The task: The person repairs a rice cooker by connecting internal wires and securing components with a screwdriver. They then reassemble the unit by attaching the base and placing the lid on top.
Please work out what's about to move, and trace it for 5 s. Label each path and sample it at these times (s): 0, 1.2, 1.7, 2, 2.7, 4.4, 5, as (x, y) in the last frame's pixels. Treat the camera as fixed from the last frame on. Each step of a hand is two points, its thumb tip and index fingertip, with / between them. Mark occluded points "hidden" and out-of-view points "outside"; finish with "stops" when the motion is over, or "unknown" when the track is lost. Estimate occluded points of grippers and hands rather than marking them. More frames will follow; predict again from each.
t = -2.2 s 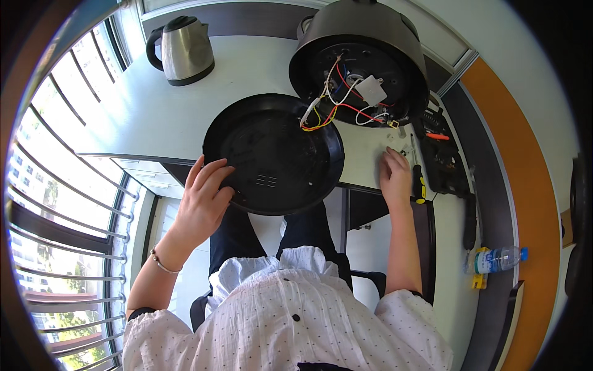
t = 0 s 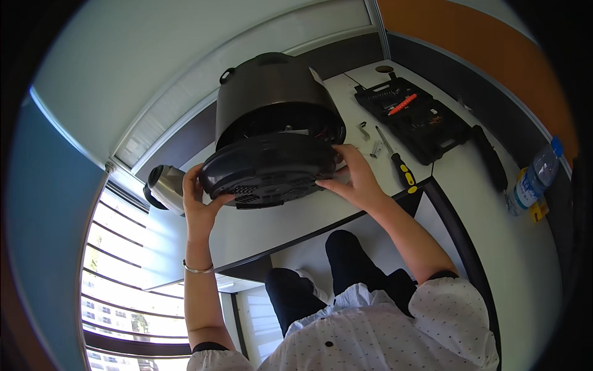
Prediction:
black round base cover: (269, 171) (280, 155) (256, 165) (232, 173) (236, 177) (253, 166) (254, 165)
dark brown rice cooker body: (276, 102) (272, 107) (254, 119) (239, 129) (243, 128) (257, 116) (256, 115)
left hand: (232, 196)/(203, 166) (244, 163)/(215, 129) (207, 173)/(183, 150) (184, 187)/(179, 172) (184, 186)/(184, 171) (215, 170)/(194, 149) (218, 168)/(193, 144)
right hand: (322, 183)/(330, 148) (330, 158)/(345, 126) (300, 176)/(321, 140) (279, 189)/(298, 150) (280, 196)/(312, 148) (292, 183)/(318, 146) (288, 184)/(317, 145)

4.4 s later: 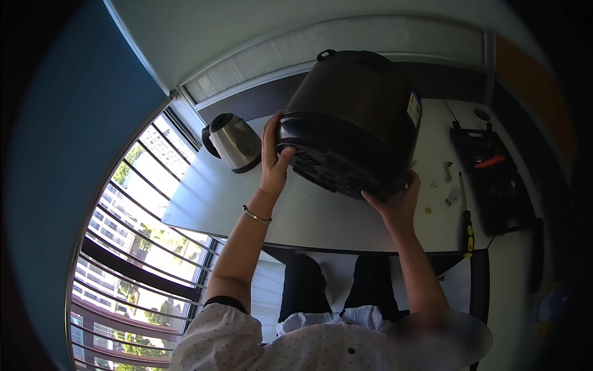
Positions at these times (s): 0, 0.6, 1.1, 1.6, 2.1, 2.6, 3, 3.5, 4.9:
black round base cover: (335, 160) (338, 160) (330, 157) (315, 155) (305, 153) (313, 155) (318, 149) (325, 144) (304, 151)
dark brown rice cooker body: (352, 107) (350, 106) (347, 105) (343, 107) (330, 107) (325, 103) (319, 102) (321, 100) (327, 104)
left hand: (295, 147)/(279, 114) (302, 149)/(281, 109) (280, 146)/(267, 118) (260, 149)/(252, 125) (254, 150)/(247, 132) (262, 148)/(255, 130) (271, 153)/(269, 134) (278, 139)/(276, 131) (252, 155)/(274, 144)
right hand: (365, 193)/(404, 168) (361, 193)/(403, 167) (356, 188)/(394, 162) (346, 181)/(384, 153) (338, 173)/(370, 143) (343, 173)/(372, 144) (352, 168)/(383, 141) (356, 165)/(391, 141) (342, 172)/(373, 136)

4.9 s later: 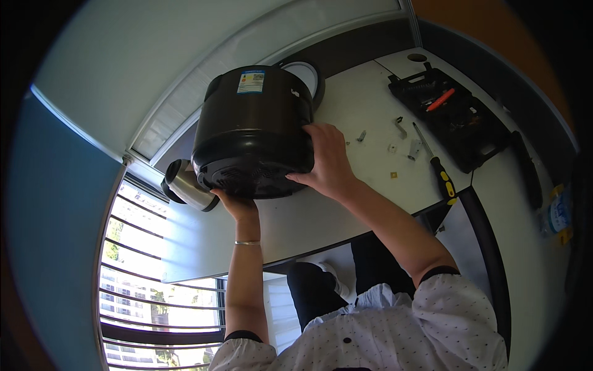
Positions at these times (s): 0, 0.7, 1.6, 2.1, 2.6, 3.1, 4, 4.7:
black round base cover: (252, 169) (247, 170) (240, 170) (243, 170) (256, 184) (272, 180) (275, 176) (266, 176)
dark brown rice cooker body: (256, 116) (245, 122) (249, 123) (243, 120) (243, 121) (264, 128) (262, 124) (234, 126)
cooker lid with dimpled metal plate: (304, 79) (304, 79) (304, 79) (304, 79) (304, 79) (304, 79) (304, 79) (290, 80)
left hand: (210, 192)/(228, 172) (211, 193)/(233, 168) (211, 193)/(236, 169) (213, 190)/(222, 182) (268, 166)/(284, 119) (262, 164)/(283, 122) (273, 156)/(288, 113) (258, 174)/(268, 130)
right hand: (292, 175)/(305, 129) (297, 179)/(284, 126) (275, 163)/(277, 121) (281, 165)/(279, 118) (279, 172)/(285, 118) (296, 216)/(304, 180) (317, 115)/(326, 107) (305, 81)/(316, 76)

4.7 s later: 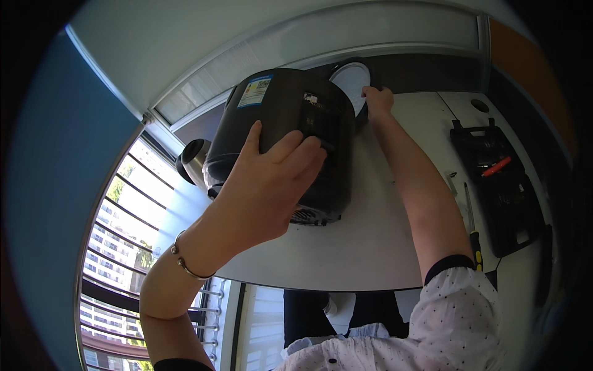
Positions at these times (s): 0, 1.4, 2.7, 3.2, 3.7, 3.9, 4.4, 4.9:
dark brown rice cooker body: (283, 134) (275, 213) (285, 217) (301, 240) (299, 248) (294, 217) (287, 190) (274, 203)
cooker lid with dimpled metal plate: (350, 85) (215, 88) (224, 98) (325, 101) (283, 137) (314, 101) (333, 109) (350, 117)
left hand: (296, 202)/(325, 155) (297, 298)/(301, 309) (286, 309)/(230, 286) (287, 321)/(265, 299) (276, 318)/(262, 298) (268, 299)/(252, 279) (268, 262)/(246, 240) (260, 271)/(249, 256)
right hand: (365, 91)/(377, 89) (263, 103)/(293, 45) (336, 183)/(396, 108) (483, 205)/(462, 140) (352, 138)/(323, 114) (398, 75)/(375, 41) (353, 66)/(365, 49) (352, 59)/(373, 44)

